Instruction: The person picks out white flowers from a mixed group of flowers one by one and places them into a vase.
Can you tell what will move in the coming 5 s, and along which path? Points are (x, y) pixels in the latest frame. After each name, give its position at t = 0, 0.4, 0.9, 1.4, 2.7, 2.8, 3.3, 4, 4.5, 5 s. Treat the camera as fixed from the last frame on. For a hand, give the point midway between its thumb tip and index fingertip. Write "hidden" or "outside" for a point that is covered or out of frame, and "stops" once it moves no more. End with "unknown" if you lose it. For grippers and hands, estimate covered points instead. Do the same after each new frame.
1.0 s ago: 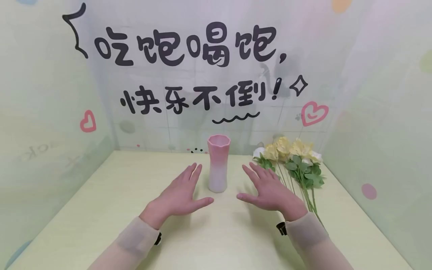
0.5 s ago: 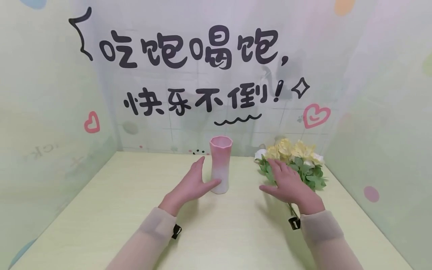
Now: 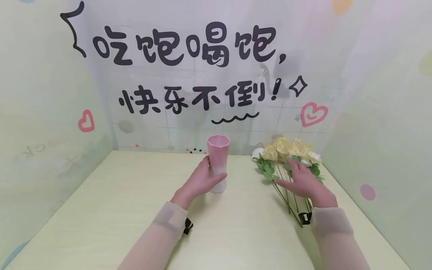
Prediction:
white rose with leafy stem: (269, 172) (269, 172) (269, 172) (264, 175) (263, 174) (263, 174) (262, 171) (260, 166) (261, 159) (262, 152)
right hand: (276, 171) (281, 180) (273, 193) (271, 193) (268, 189) (267, 189) (265, 187) (261, 181) (260, 176) (261, 171)

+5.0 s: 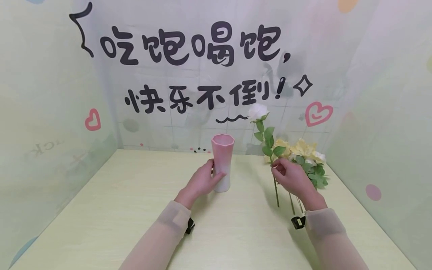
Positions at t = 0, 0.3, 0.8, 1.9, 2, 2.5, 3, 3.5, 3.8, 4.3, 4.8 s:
white rose with leafy stem: (269, 150) (269, 148) (269, 144) (299, 94) (304, 92) (260, 103) (235, 112) (217, 132) (211, 132) stops
right hand: (266, 168) (265, 167) (263, 165) (265, 123) (263, 121) (235, 129) (225, 138) (224, 140) (228, 143) (238, 161) (263, 161)

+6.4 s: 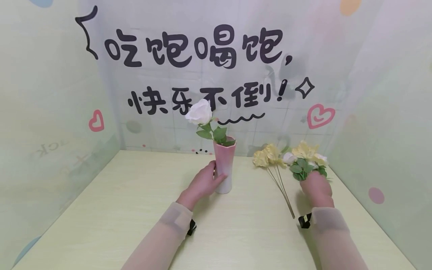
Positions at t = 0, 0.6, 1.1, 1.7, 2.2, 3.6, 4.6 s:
white rose with leafy stem: (300, 171) (300, 171) (300, 171) (300, 171) (300, 171) hidden (302, 163)
yellow flower with thin stem: (308, 166) (309, 162) (272, 167) (258, 184) stops
right hand: (300, 184) (297, 181) (268, 174) (255, 190) (265, 185) unknown

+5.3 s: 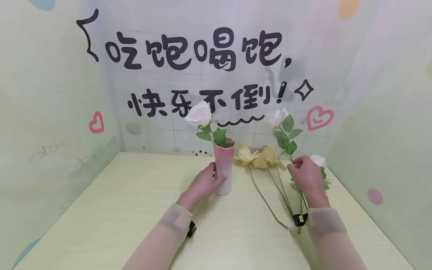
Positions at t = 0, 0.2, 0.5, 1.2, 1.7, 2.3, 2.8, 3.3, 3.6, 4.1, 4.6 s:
white rose with leafy stem: (290, 154) (288, 153) (285, 153) (281, 146) (275, 132) (280, 97) (286, 92) (260, 100) (242, 111) (224, 126) (224, 126)
right hand: (285, 165) (283, 164) (281, 163) (275, 155) (268, 145) (264, 116) (256, 110) (242, 118) (232, 127) (229, 140) (238, 153)

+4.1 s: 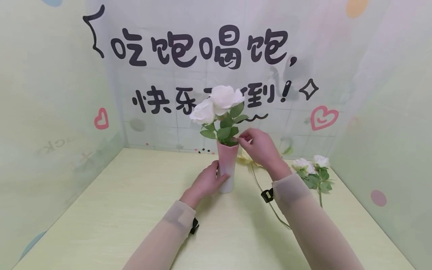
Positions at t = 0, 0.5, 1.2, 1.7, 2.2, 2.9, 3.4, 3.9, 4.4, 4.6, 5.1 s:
white rose with leafy stem: (304, 181) (304, 181) (304, 181) (304, 181) (304, 181) (300, 186) (299, 183) (298, 179) (294, 170) (294, 166) (291, 159)
right hand: (233, 139) (242, 152) (251, 169) (264, 167) (287, 169) (294, 191) unknown

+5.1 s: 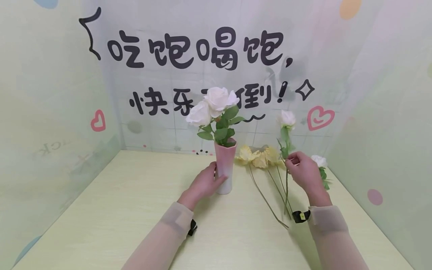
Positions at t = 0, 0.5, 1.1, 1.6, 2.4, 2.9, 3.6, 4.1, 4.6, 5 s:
white rose with leafy stem: (288, 157) (285, 150) (281, 145) (280, 143) (279, 110) (284, 91) (269, 97) (242, 122) (236, 133) (236, 133)
right hand: (280, 160) (278, 156) (275, 153) (273, 153) (268, 122) (265, 105) (253, 110) (235, 132) (240, 145) (244, 154)

